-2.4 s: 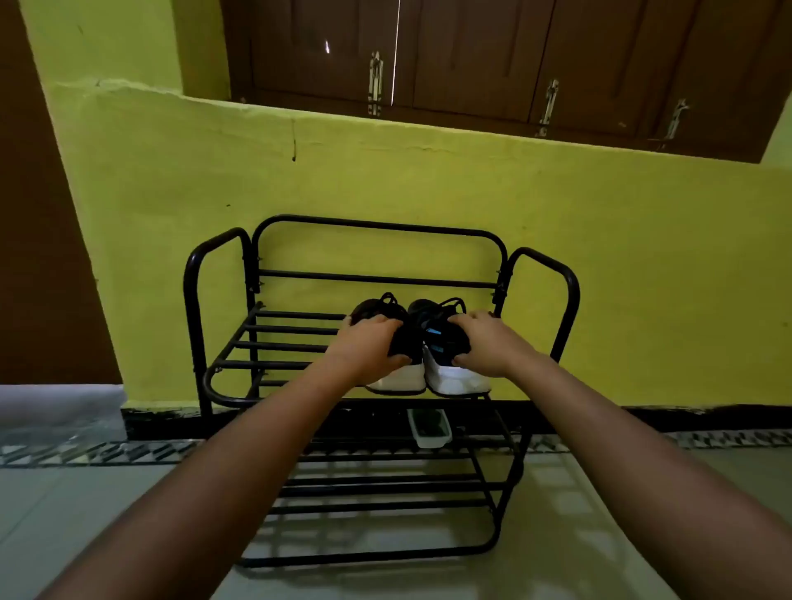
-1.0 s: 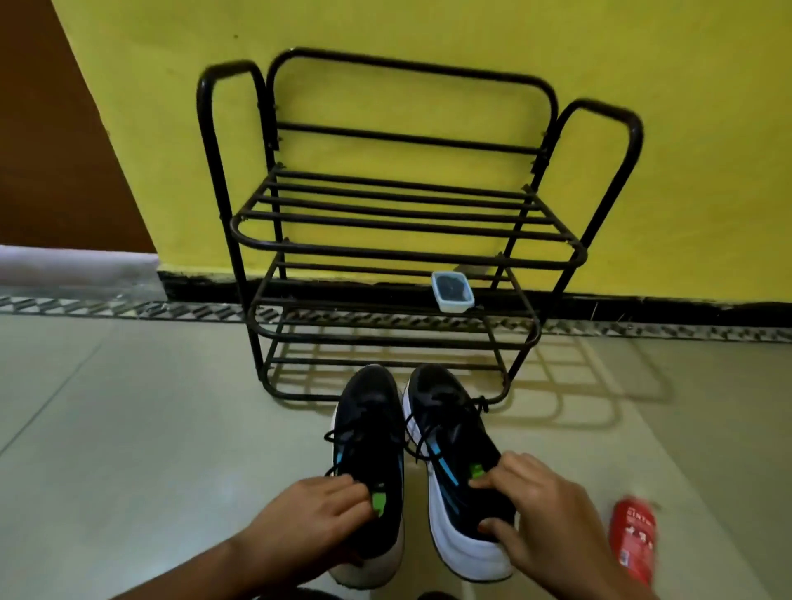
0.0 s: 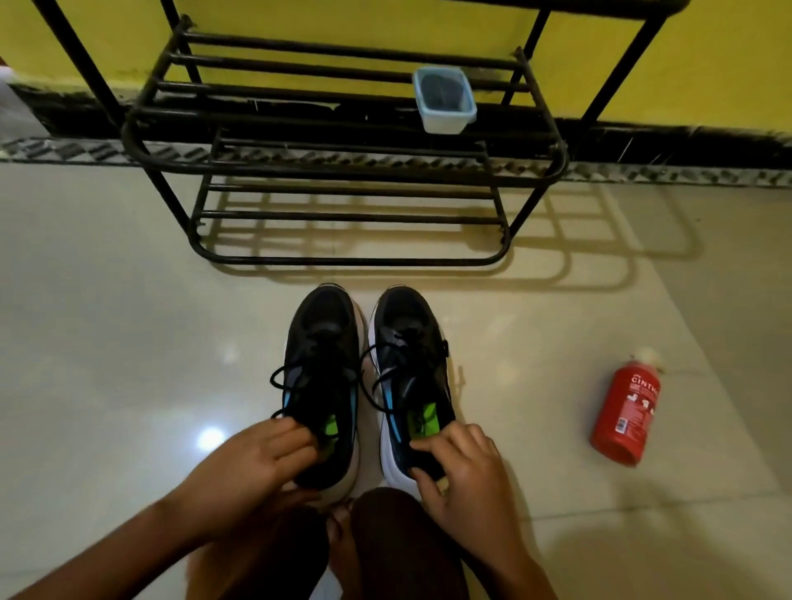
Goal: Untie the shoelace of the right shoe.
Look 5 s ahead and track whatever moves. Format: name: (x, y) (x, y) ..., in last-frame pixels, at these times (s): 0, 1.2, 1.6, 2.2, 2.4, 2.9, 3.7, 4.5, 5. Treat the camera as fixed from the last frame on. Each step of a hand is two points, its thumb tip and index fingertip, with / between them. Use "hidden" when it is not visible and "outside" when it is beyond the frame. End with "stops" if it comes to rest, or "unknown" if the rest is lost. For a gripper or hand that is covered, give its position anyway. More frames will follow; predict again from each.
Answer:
black sneaker with white sole: (322, 386) (344, 375) stops
black sneaker with white sole: (412, 384) (415, 394) (415, 394) (415, 394) (415, 396) (420, 395) (421, 394) (422, 392) (440, 397)
black shoelace: (403, 359) (421, 366) (432, 377) (439, 391) (416, 380) (426, 366) (447, 372) (441, 377) (454, 372)
left hand: (322, 486)/(316, 470) (413, 375)/(415, 350) (375, 308)/(372, 276) (412, 387)/(418, 362) (409, 386)/(416, 367) (384, 336)/(396, 341) (422, 389)/(408, 351) (415, 391)/(411, 343) (426, 405)/(432, 381)
right hand: (411, 472)/(415, 448) (432, 364)/(430, 367) (482, 344)/(485, 328) (443, 387)/(458, 366) (418, 383)/(417, 364) (478, 356)/(461, 380) (497, 360)/(492, 361) (429, 401)/(441, 393) (456, 410)/(464, 406)

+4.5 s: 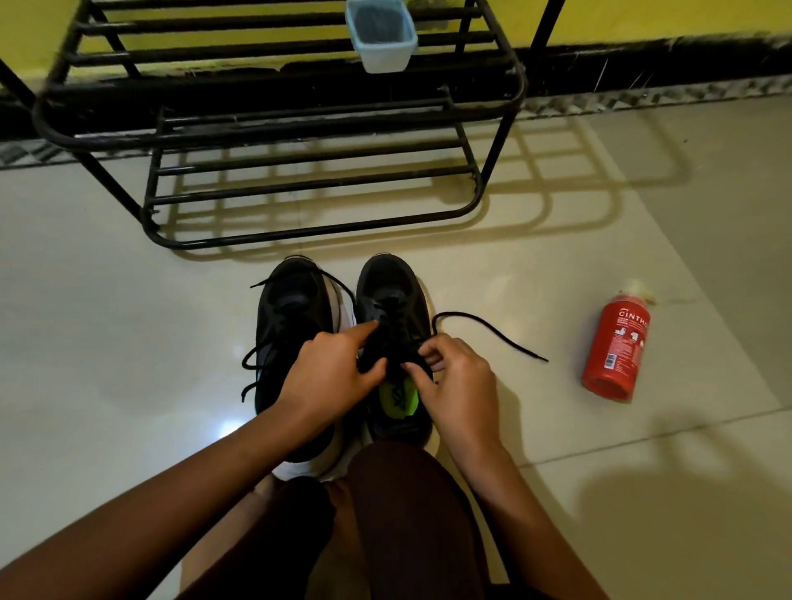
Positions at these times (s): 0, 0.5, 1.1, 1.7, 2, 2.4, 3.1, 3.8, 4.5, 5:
black sneaker with white sole: (396, 351) (415, 354) (406, 358) (399, 363) (402, 363) (403, 362) (402, 360) (403, 360) (410, 359) (411, 359)
black shoelace: (415, 334) (428, 327) (417, 338) (408, 335) (407, 335) (389, 330) (375, 318) (378, 322) (409, 337) (420, 335)
left hand: (388, 351)/(380, 304) (401, 364)/(406, 339) (409, 347)/(404, 341) (400, 313)/(385, 338) (399, 311)/(404, 333) (374, 288)/(384, 313) (339, 269)/(349, 298) (361, 320)/(337, 300) (405, 372)/(377, 378) (399, 377)/(376, 377)
right hand: (404, 360)/(416, 350) (433, 365)/(440, 360) (426, 371)/(424, 353) (425, 373)/(423, 355) (427, 374)/(427, 353) (427, 373)/(427, 352) (428, 372)/(428, 354) (408, 369)/(412, 334) (453, 341)/(456, 330) (475, 319)/(476, 318)

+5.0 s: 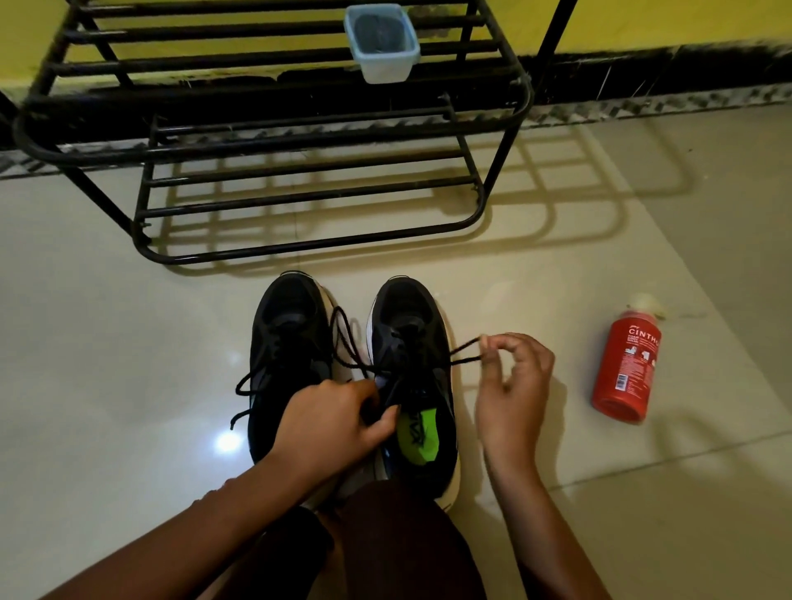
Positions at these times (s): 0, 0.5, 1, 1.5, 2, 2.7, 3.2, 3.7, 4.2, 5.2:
black shoelace: (423, 359) (418, 357) (412, 368) (410, 352) (419, 355) (417, 356) (388, 340) (379, 338) (382, 351) (403, 356)
left hand: (401, 406)/(376, 402) (402, 404)/(377, 403) (398, 409)/(377, 400) (410, 400)/(382, 389) (399, 386)/(421, 364) (391, 387)/(418, 375) (363, 303)/(377, 343) (355, 301)/(370, 325) (354, 340)/(320, 297) (392, 405)/(374, 410)
right hand: (481, 341)/(482, 340) (437, 349)/(436, 350) (411, 375)/(412, 368) (413, 395)/(439, 354) (444, 375)/(442, 367) (446, 379)/(444, 368) (447, 378)/(447, 370) (446, 380)/(446, 370) (419, 383)/(420, 350) (404, 374)/(404, 361)

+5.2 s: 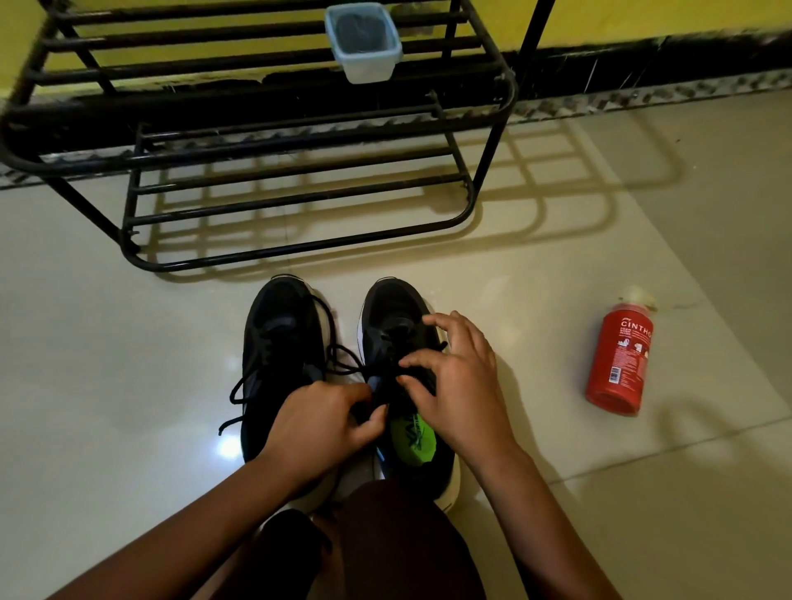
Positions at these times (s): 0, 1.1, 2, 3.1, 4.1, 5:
black shoelace: (396, 356) (409, 350) (419, 352) (384, 342) (377, 348) (413, 344)
left hand: (385, 407)/(369, 412) (385, 410)/(367, 414) (388, 391)/(400, 366) (360, 306)/(366, 339) (360, 337)/(370, 339) (395, 407)/(396, 360)
right hand: (397, 374)/(397, 362) (412, 365)/(423, 326) (436, 378)/(435, 368) (443, 384)/(443, 368) (442, 382)/(442, 369) (456, 332)/(453, 331)

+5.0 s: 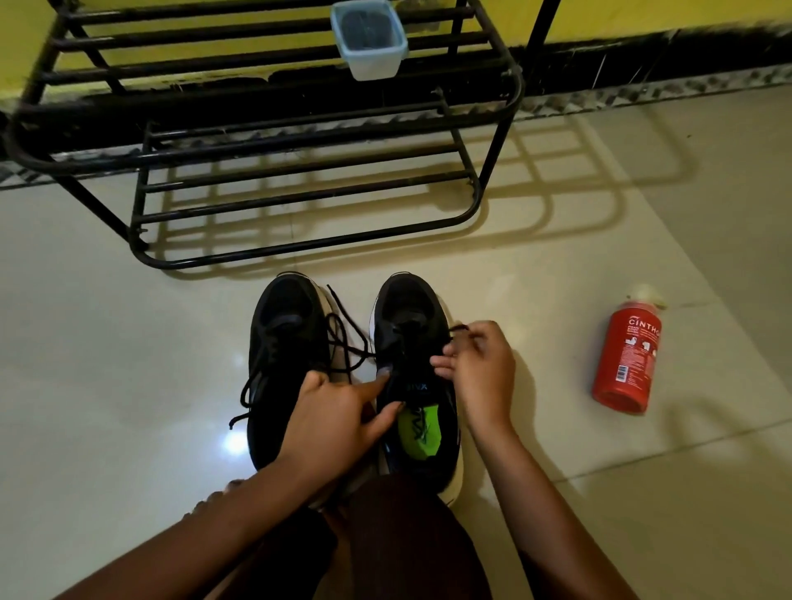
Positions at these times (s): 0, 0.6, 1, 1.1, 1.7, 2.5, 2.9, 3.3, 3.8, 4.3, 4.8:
black shoelace: (418, 341) (415, 340) (409, 341) (403, 345) (440, 337) (442, 344) (430, 343) (398, 337) (412, 342) (396, 345) (387, 340)
left hand: (400, 404)/(401, 357) (395, 402)/(403, 356) (396, 400)/(402, 357) (398, 399)/(400, 359) (395, 404)/(405, 356) (409, 386)/(431, 342) (401, 381)/(419, 349) (368, 330)/(376, 331) (399, 326)/(402, 345) (384, 348)/(389, 327) (357, 307)/(370, 322)
right hand: (462, 330)/(459, 329) (434, 332)/(434, 332) (426, 346)/(433, 313) (408, 358)/(407, 345) (505, 363)/(501, 355) (445, 371)/(440, 338) (446, 376)/(442, 344) (443, 380)/(439, 349) stops

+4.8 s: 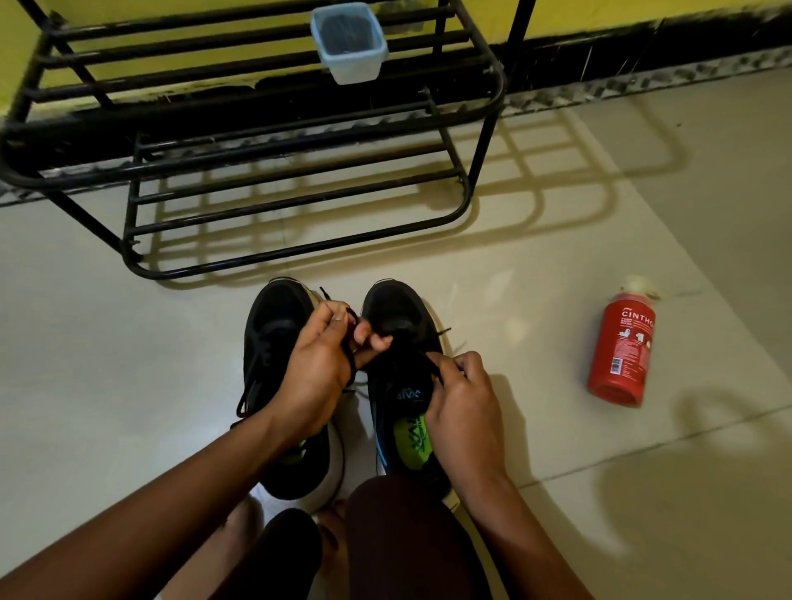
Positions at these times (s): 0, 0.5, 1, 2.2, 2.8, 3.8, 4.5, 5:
black shoelace: (377, 341) (391, 346) (387, 344) (392, 349) (394, 349) (406, 342) (429, 342) (436, 340)
left hand: (347, 310)/(359, 325) (381, 367)/(376, 351) (393, 407)/(382, 369) (389, 404)/(383, 369) (391, 404)/(383, 368) (389, 405)/(381, 369) (387, 405)/(380, 370) (388, 391)/(396, 319)
right hand: (435, 379)/(428, 349) (422, 377)/(424, 346) (392, 335)/(393, 338) (394, 340)/(394, 339) (396, 342)/(396, 336) (418, 330)/(433, 289) (450, 344)/(449, 331) (416, 367)/(419, 344)

